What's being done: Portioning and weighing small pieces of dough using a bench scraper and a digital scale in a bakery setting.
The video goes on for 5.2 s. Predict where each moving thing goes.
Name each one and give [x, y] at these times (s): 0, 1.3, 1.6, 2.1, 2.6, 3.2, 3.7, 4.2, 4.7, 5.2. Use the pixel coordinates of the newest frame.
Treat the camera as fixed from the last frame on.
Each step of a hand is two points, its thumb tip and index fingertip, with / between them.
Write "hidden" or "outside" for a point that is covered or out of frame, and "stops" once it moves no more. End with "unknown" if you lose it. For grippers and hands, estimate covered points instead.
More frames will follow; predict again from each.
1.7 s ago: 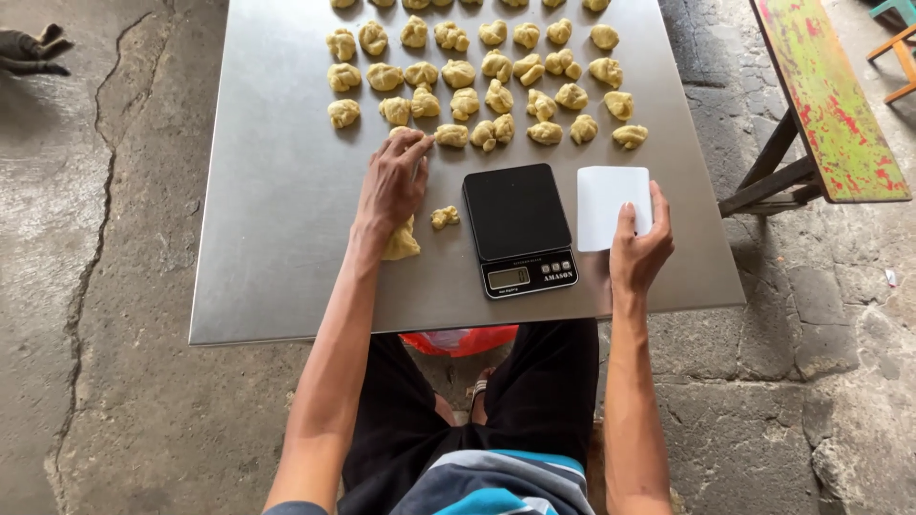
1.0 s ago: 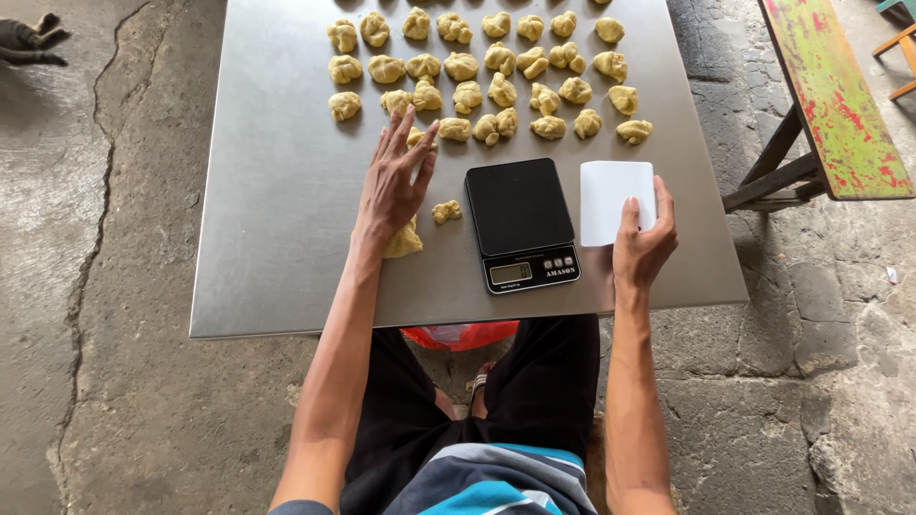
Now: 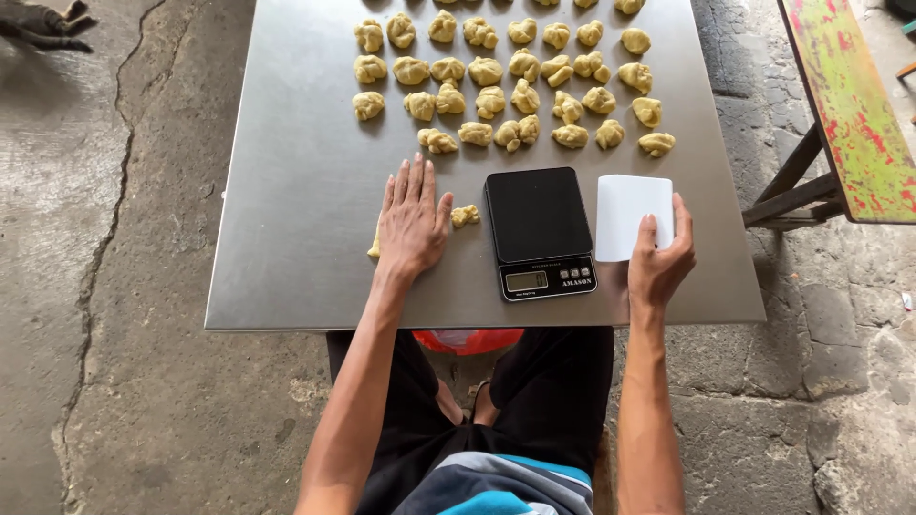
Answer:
large log of yellow dough: [401, 237] [406, 207] [404, 228] [407, 265] [394, 194] [400, 262] [393, 263] [401, 261] [393, 211] [398, 249]
left hand: [453, 198]/[430, 166] [420, 147]/[406, 126] [442, 227]/[422, 197] [458, 301]/[433, 258] [435, 156]/[410, 121] [439, 302]/[427, 261] [473, 221]/[472, 215] [440, 281]/[417, 240] [438, 156]/[397, 129] [447, 256]/[418, 221]

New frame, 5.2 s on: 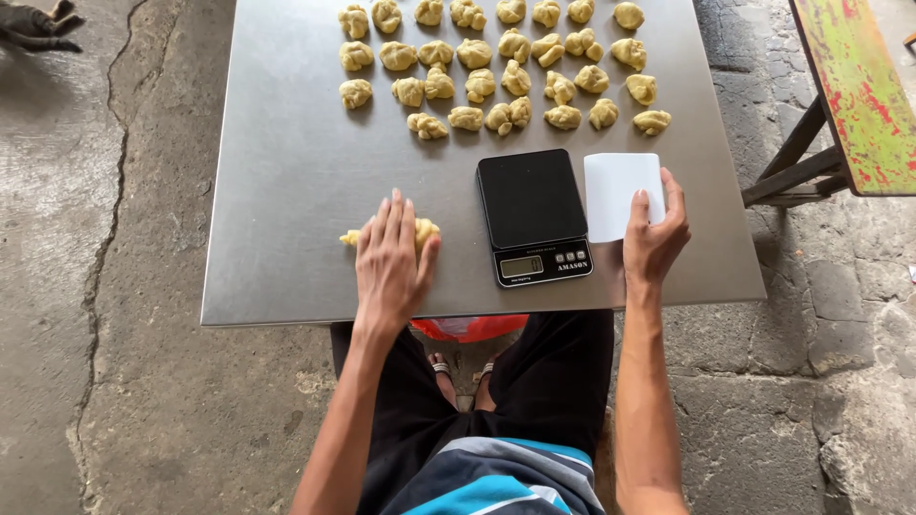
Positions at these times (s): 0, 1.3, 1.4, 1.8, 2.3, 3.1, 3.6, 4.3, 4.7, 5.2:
large log of yellow dough: [391, 233] [388, 224] [388, 233] [368, 271] [372, 265] [378, 255] [351, 277] [408, 242] [382, 265] [391, 173]
left hand: [438, 238]/[409, 204] [453, 223]/[417, 181] [445, 235]/[420, 200] [395, 278]/[388, 267] [357, 214]/[331, 177] [410, 240]/[401, 215] [342, 255]/[325, 231] [415, 210]/[431, 189] [409, 286]/[377, 248] [420, 150]/[410, 129]

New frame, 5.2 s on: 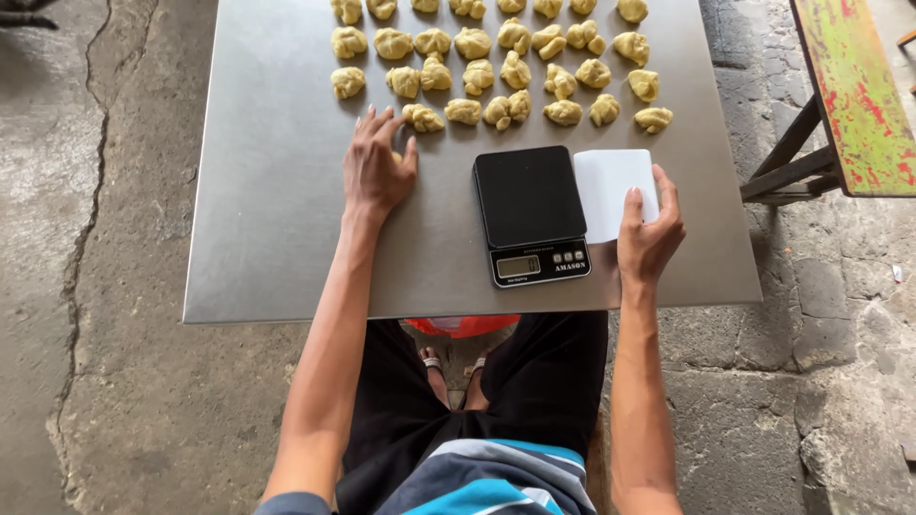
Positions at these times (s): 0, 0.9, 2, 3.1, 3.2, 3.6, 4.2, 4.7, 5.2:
white plastic bench scraper: [615, 193] [618, 196] [616, 195] [614, 197] [614, 196] [615, 196] [631, 196] [460, 227] [422, 214]
large log of yellow dough: [384, 164] [395, 265] [390, 194] [390, 206] [387, 192] [392, 186] [396, 230] [394, 231] [388, 232]
left hand: [415, 142]/[404, 119] [428, 302]/[421, 263] [426, 171]/[399, 144] [444, 186]/[408, 153] [441, 160]/[404, 129] [435, 154]/[401, 126] [440, 258]/[410, 213] [436, 259]/[414, 213] [424, 265]/[415, 216]
right hand: [641, 188]/[657, 169] [643, 191]/[657, 174] [641, 189]/[657, 172] [637, 192]/[655, 173] [637, 192]/[653, 173] [641, 191]/[656, 174] [626, 201]/[676, 178] [463, 241]/[483, 197] [428, 239]/[425, 196]

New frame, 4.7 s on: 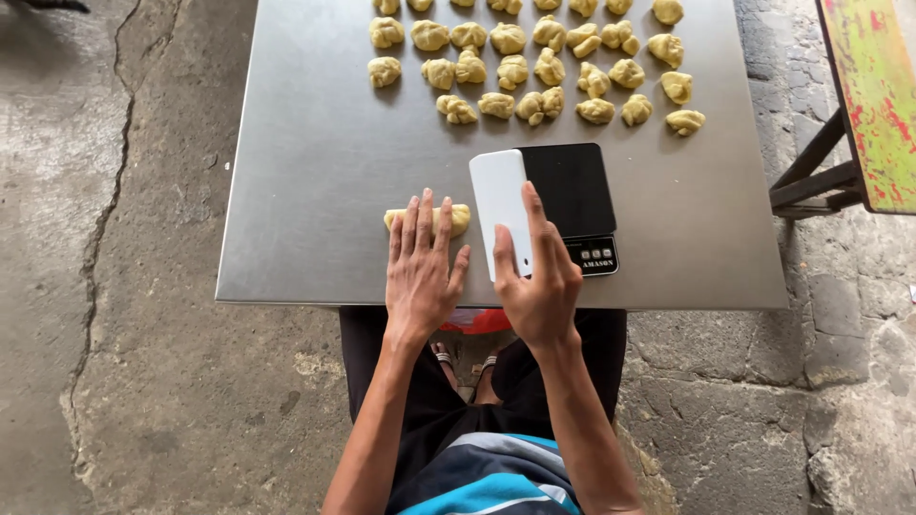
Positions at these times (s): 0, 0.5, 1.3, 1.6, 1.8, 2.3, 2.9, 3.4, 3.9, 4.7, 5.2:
white plastic bench scraper: [502, 213] [460, 201] [436, 109] [451, 121] [571, 128] [717, 182] [707, 182] [699, 182] stops
small oval dough piece: hidden hidden hidden [458, 204] [458, 204] [472, 192] [577, 197] [577, 197] [577, 197] [577, 197] [527, 177]
left hand: [467, 249]/[449, 202] [455, 254]/[449, 205] [450, 253]/[445, 206] [446, 254]/[447, 205] [460, 245]/[445, 201] [482, 201]/[466, 185] [542, 201]/[556, 163] [452, 193]/[443, 168] [450, 193]/[442, 168] [530, 203]/[543, 180] [513, 175]/[532, 176]
right hand: [504, 228]/[529, 184] [464, 227]/[465, 183] [461, 174]/[440, 104] [447, 145]/[474, 81] [572, 142]/[626, 93] [720, 191]/[772, 174] [712, 186]/[758, 167] [704, 188]/[749, 167] [705, 186]/[749, 166] [703, 188]/[744, 168] [704, 189]/[742, 171]

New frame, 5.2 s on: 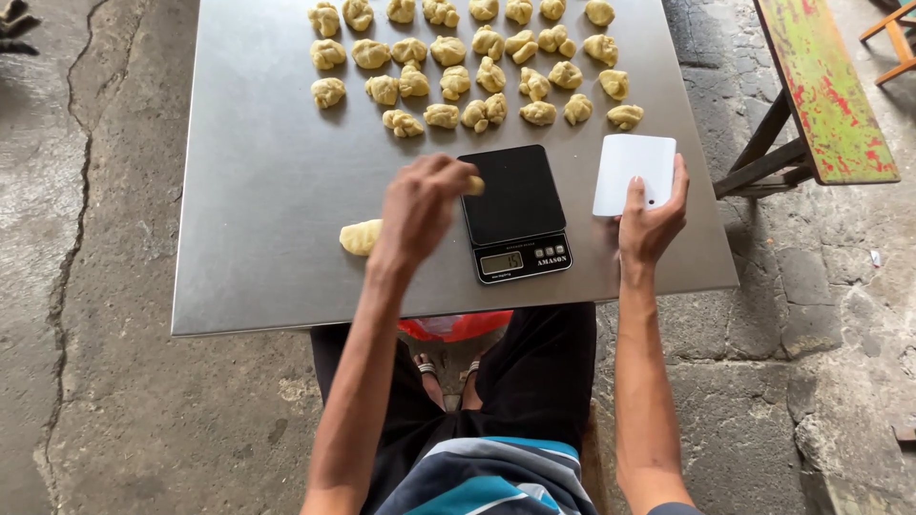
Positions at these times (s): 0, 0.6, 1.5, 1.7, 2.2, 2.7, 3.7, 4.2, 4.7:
large log of yellow dough: [366, 237] [366, 237] [366, 237] [380, 236] [384, 237] [387, 242] [421, 237] [421, 230] [422, 239]
small oval dough piece: [471, 185] [418, 192] [505, 177] stops
left hand: [458, 183]/[476, 183] [411, 197]/[420, 184] [428, 208]/[433, 183] [398, 229]/[395, 207] [416, 245]/[397, 212] [414, 249]/[409, 227] [467, 243]/[447, 206] [445, 181]/[413, 147] [447, 191]/[407, 158]

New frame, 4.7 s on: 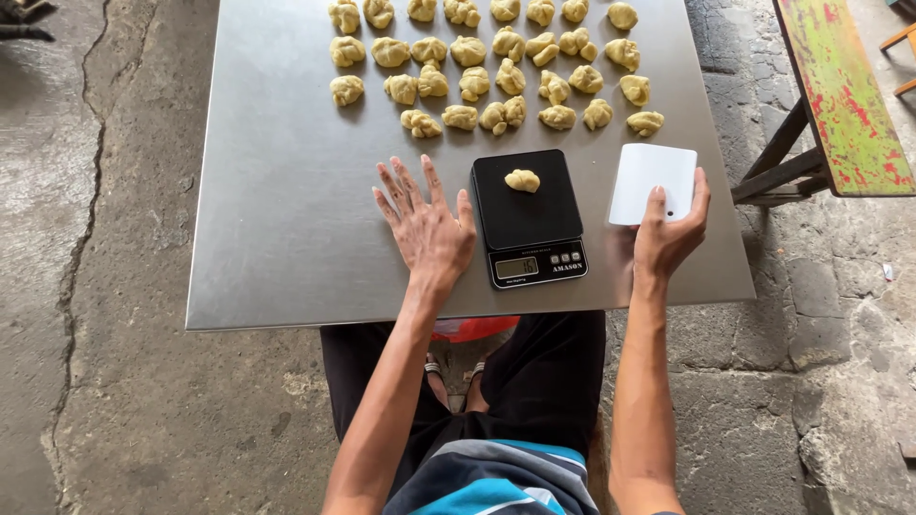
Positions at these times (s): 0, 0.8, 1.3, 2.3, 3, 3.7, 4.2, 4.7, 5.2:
white plastic bench scraper: [653, 185] [505, 260] [470, 253] [450, 136] [670, 178] [651, 177] stops
small oval dough piece: [522, 180] [522, 180] [522, 180] [522, 180] [522, 180] [528, 184] [527, 210] stops
small sliver of dough: hidden hidden hidden hidden [472, 210] [529, 198] hidden hidden hidden
left hand: [463, 193]/[424, 159] [445, 206]/[416, 178] [442, 210]/[413, 178] [436, 217]/[412, 183] [472, 221]/[473, 206] [527, 204]/[539, 171] [532, 222]/[531, 215] [492, 265]/[470, 205] [471, 246]/[456, 203]
right hand: [662, 190]/[699, 170] [505, 272]/[535, 228] [467, 278]/[474, 235] [449, 174]/[455, 116] [678, 186]/[725, 165] [666, 179]/[698, 163] stops

